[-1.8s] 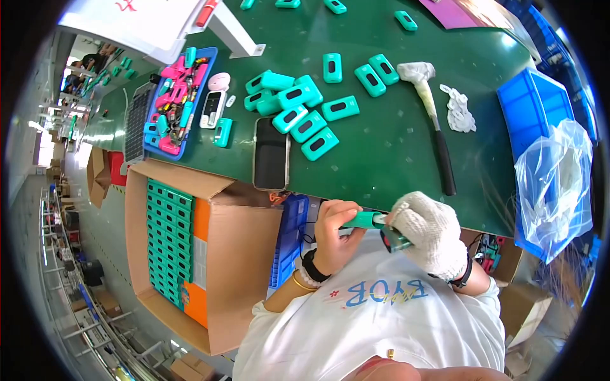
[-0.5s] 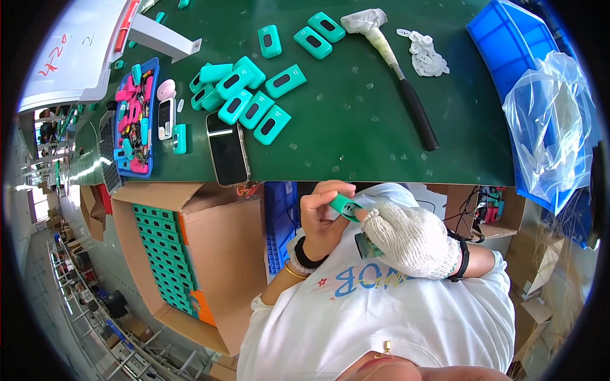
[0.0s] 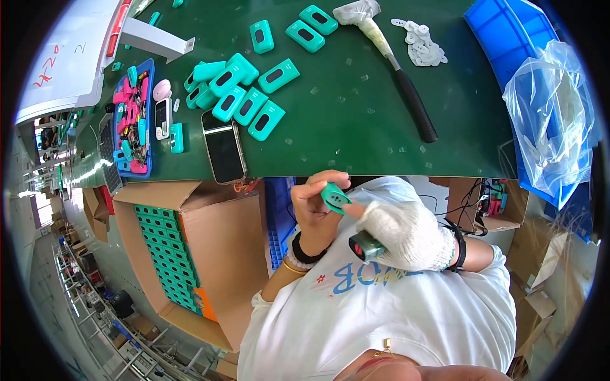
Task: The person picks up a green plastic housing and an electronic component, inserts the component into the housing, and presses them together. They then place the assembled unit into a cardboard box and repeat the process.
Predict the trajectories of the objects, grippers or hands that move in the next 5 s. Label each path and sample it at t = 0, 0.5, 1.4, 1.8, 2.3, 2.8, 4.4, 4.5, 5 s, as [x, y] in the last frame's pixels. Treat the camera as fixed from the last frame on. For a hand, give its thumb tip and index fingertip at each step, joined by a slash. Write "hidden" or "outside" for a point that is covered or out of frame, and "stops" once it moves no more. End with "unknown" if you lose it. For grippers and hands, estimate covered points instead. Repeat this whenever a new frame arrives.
green plastic housing: [335, 199] [344, 209] [328, 208] [332, 214] [338, 209] [316, 216] hidden hidden hidden
dark electronic component with red tip: [367, 246] [375, 202] [379, 196] [358, 209] [367, 203] [351, 212] [450, 112] [465, 120] [462, 133]
green plastic housing: outside outside outside outside outside outside outside outside [356, 13]
left hand: [355, 203]/[325, 184] [349, 218]/[335, 194] [344, 227]/[323, 194] [348, 233]/[328, 198] [350, 222]/[336, 191] [328, 226]/[314, 204] [261, 141]/[232, 116] [344, 47]/[325, 17] outside
right hand: [363, 247]/[354, 212] [373, 217]/[379, 192] [386, 201]/[377, 173] [380, 217]/[355, 192] [376, 215]/[358, 176] [343, 223]/[334, 205] [447, 123]/[449, 112] [466, 131]/[467, 118] [463, 140]/[464, 126]

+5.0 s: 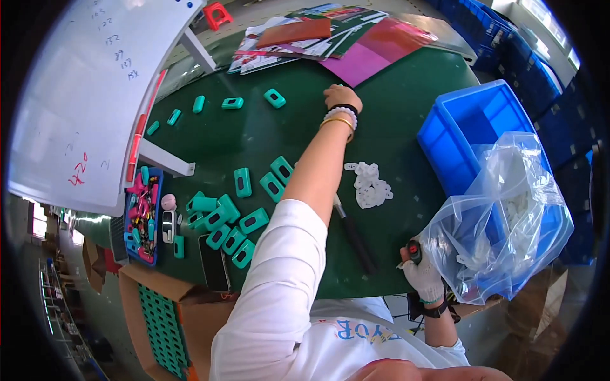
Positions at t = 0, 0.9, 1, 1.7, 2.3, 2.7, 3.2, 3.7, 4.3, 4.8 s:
dark electronic component with red tip: [415, 251] [371, 187] [373, 182] [332, 296] [317, 332] [313, 331] [326, 333] [310, 321] [296, 308] [304, 315]
green plastic housing: [322, 156] [280, 298] [278, 298] [305, 288] [291, 306] [295, 307] [322, 303] [294, 299] [288, 307] [298, 319]
small white oval insert: hidden hidden hidden [311, 283] [292, 306] hidden hidden hidden hidden hidden
left hand: [352, 100]/[332, 89] [292, 309]/[278, 290] [291, 309]/[276, 292] [315, 294]/[297, 279] [301, 299]/[282, 297] [300, 298]/[287, 299] [320, 301]/[310, 297] [295, 300]/[287, 295] [297, 311]/[278, 295] [308, 328]/[293, 311]
right hand: [416, 257]/[415, 246] [374, 194]/[376, 182] [376, 190]/[380, 181] [322, 288]/[325, 282] [320, 331]/[301, 309] [319, 332]/[304, 310] [328, 336]/[309, 317] [317, 321]/[299, 302] [299, 319]/[299, 306] [294, 327]/[300, 315]

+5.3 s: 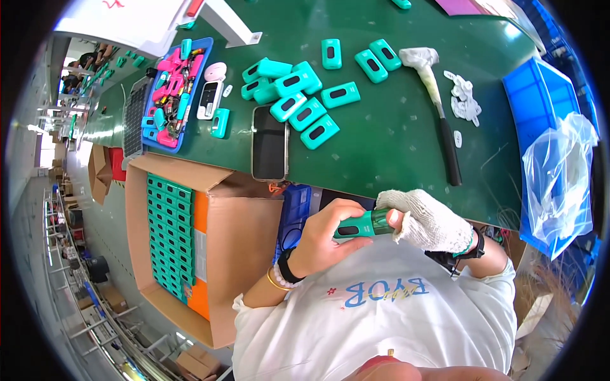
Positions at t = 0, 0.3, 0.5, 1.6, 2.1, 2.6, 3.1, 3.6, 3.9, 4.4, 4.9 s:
dark electronic component with red tip: [381, 222] [395, 236] [399, 232] [391, 234] [398, 243] [420, 216] [393, 237] [441, 190] [438, 195] [456, 180] [474, 175]
green plastic housing: [354, 226] [372, 242] [379, 238] [363, 236] [375, 244] [354, 233] [369, 239] [335, 189] [297, 93] [306, 91] [301, 94]
left hand: [369, 242]/[360, 212] [380, 249]/[378, 226] [386, 247]/[384, 224] [375, 251]/[368, 222] [381, 255]/[384, 229] [368, 245]/[362, 220] [378, 255]/[376, 224] [345, 202]/[336, 171] [311, 114]/[301, 87] [317, 106]/[292, 70] [414, 94]/[412, 47]
right hand: [386, 218]/[380, 213] [394, 228]/[394, 233] [399, 222]/[399, 231] [399, 254]/[397, 221] [395, 261]/[391, 227] [408, 233]/[408, 215] [393, 250]/[386, 225] [426, 213]/[429, 190] [433, 198]/[438, 184] [455, 178]/[456, 165] [474, 176]/[476, 166]

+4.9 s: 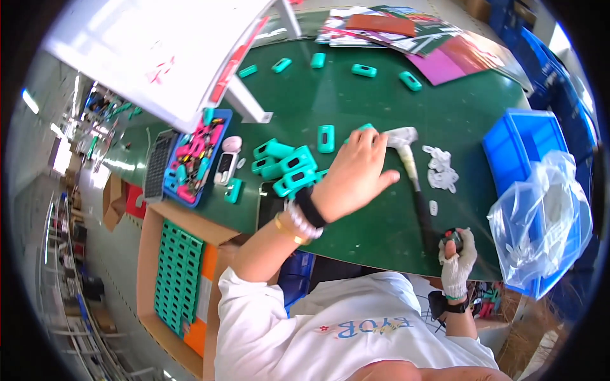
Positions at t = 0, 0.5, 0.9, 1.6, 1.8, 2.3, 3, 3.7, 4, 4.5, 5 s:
dark electronic component with red tip: [452, 239] [443, 247] [446, 241] [440, 211] [439, 209] [460, 206] [389, 260] [376, 290] [366, 304] [379, 287] [386, 291]
green plastic housing: [411, 81] [417, 78] [422, 77] [364, 240] [357, 255] [352, 261] [351, 272] [352, 271] [358, 275] [359, 280] [366, 295]
small white oval insert: hidden hidden hidden hidden hidden [444, 214] [365, 267] [351, 272] hidden hidden hidden
left hand: [389, 177]/[387, 136] [415, 82]/[398, 76] [424, 85]/[415, 83] [367, 260]/[367, 229] [365, 269]/[364, 244] [364, 271]/[358, 247] [360, 259]/[345, 257] [370, 267]/[350, 259] [373, 270]/[357, 262] [369, 285]/[359, 272] [368, 308]/[367, 285]
right hand: [451, 240]/[455, 230] [436, 243]/[446, 236] [435, 242]/[446, 232] [438, 220]/[441, 207] [438, 220]/[441, 206] [448, 215]/[451, 213] [369, 275]/[377, 265] [371, 296]/[374, 275] [370, 314]/[362, 287] [378, 300]/[388, 280] [376, 302]/[380, 285]

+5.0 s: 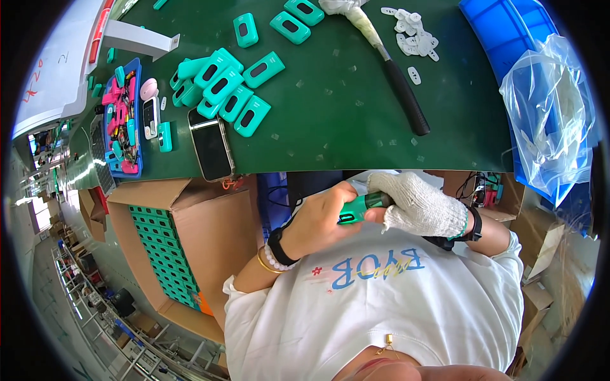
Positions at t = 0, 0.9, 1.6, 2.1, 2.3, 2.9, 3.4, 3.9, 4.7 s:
dark electronic component with red tip: [376, 200] hidden [345, 204] [349, 189] [347, 188] [376, 185] [436, 153] [452, 141] [432, 85]
green plastic housing: [352, 211] [346, 205] [182, 225] [204, 298] [206, 293] hidden hidden hidden hidden
green plastic housing: outside outside outside outside outside outside outside outside [330, 155]
left hand: [361, 222]/[350, 195] [353, 219]/[341, 187] [179, 236]/[182, 230] [201, 299]/[201, 300] [201, 293]/[201, 294] [338, 109]/[324, 80] outside outside [339, 169]/[333, 131]
right hand: [367, 218]/[367, 193] [363, 202]/[354, 195] [342, 223]/[343, 195] [344, 205]/[342, 177] [344, 205]/[341, 176] [383, 207]/[379, 182] [427, 159]/[433, 147] [437, 143]/[448, 132] [427, 103]/[426, 86]

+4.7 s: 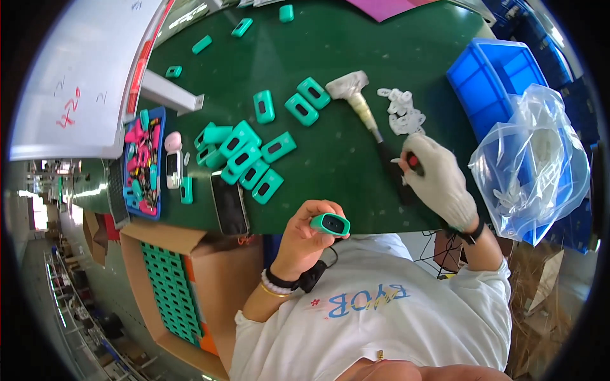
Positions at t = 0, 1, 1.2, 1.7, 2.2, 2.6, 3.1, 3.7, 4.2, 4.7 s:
dark electronic component with red tip: [415, 163] [356, 269] [359, 275] [339, 274] [344, 281] [344, 265] [353, 262] [351, 260] [340, 270] [353, 260]
green plastic housing: [330, 225] [323, 245] [321, 253] [314, 261] [314, 267] [314, 268] [328, 267] [321, 270] [317, 273] [327, 265]
small white oval insert: [396, 161] [334, 241] [323, 254] [318, 263] [318, 269] hidden hidden hidden hidden hidden
left hand: [335, 238]/[332, 207] [335, 261]/[329, 241] [328, 265]/[323, 245] [320, 275]/[317, 256] [316, 279]/[322, 258] [326, 279]/[323, 254] [342, 279]/[335, 253] [334, 279]/[316, 254] [336, 284]/[325, 258] [342, 273]/[331, 250]
right hand: [410, 178]/[409, 165] [357, 280]/[338, 256] [358, 285]/[344, 256] [342, 286]/[330, 263] [348, 292]/[335, 270] [344, 279]/[348, 256] [348, 268]/[353, 260] [356, 261]/[356, 247] [357, 280]/[338, 262] [356, 272]/[345, 251]

